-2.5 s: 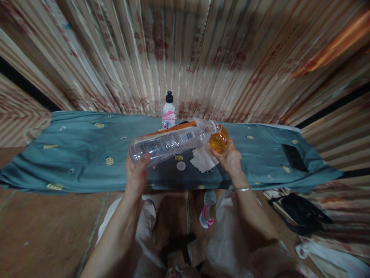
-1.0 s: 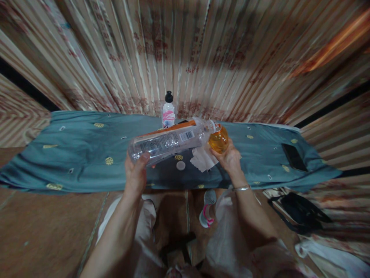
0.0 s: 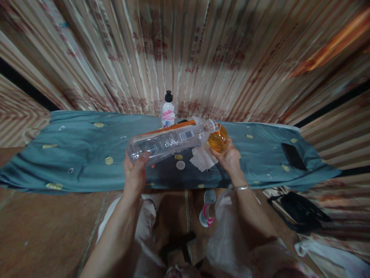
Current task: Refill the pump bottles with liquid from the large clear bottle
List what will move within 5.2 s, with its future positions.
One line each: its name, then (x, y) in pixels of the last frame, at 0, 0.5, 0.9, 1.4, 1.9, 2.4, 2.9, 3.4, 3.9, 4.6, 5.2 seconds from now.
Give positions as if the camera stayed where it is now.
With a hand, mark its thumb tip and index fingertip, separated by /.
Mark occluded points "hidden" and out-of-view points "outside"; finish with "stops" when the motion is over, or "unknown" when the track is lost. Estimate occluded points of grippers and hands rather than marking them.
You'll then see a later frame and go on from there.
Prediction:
large clear plastic bottle: (169, 140) (169, 140) (169, 140) (169, 140) (169, 141) (169, 140) (169, 140) (170, 139) (171, 139) (173, 139) (176, 137)
left hand: (149, 151)/(142, 138) (148, 151)/(144, 141) (149, 151)/(143, 137) (149, 151)/(143, 138) (148, 151)/(145, 141) (148, 150)/(147, 145) (147, 150)/(145, 142) (147, 149)/(146, 143) (148, 148)/(148, 141) (149, 147)/(151, 144) (152, 146)/(155, 144)

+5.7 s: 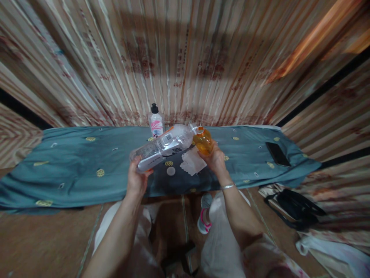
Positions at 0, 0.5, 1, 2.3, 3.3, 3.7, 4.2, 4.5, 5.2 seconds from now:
large clear plastic bottle: (163, 146) (163, 146) (161, 146) (156, 145) stops

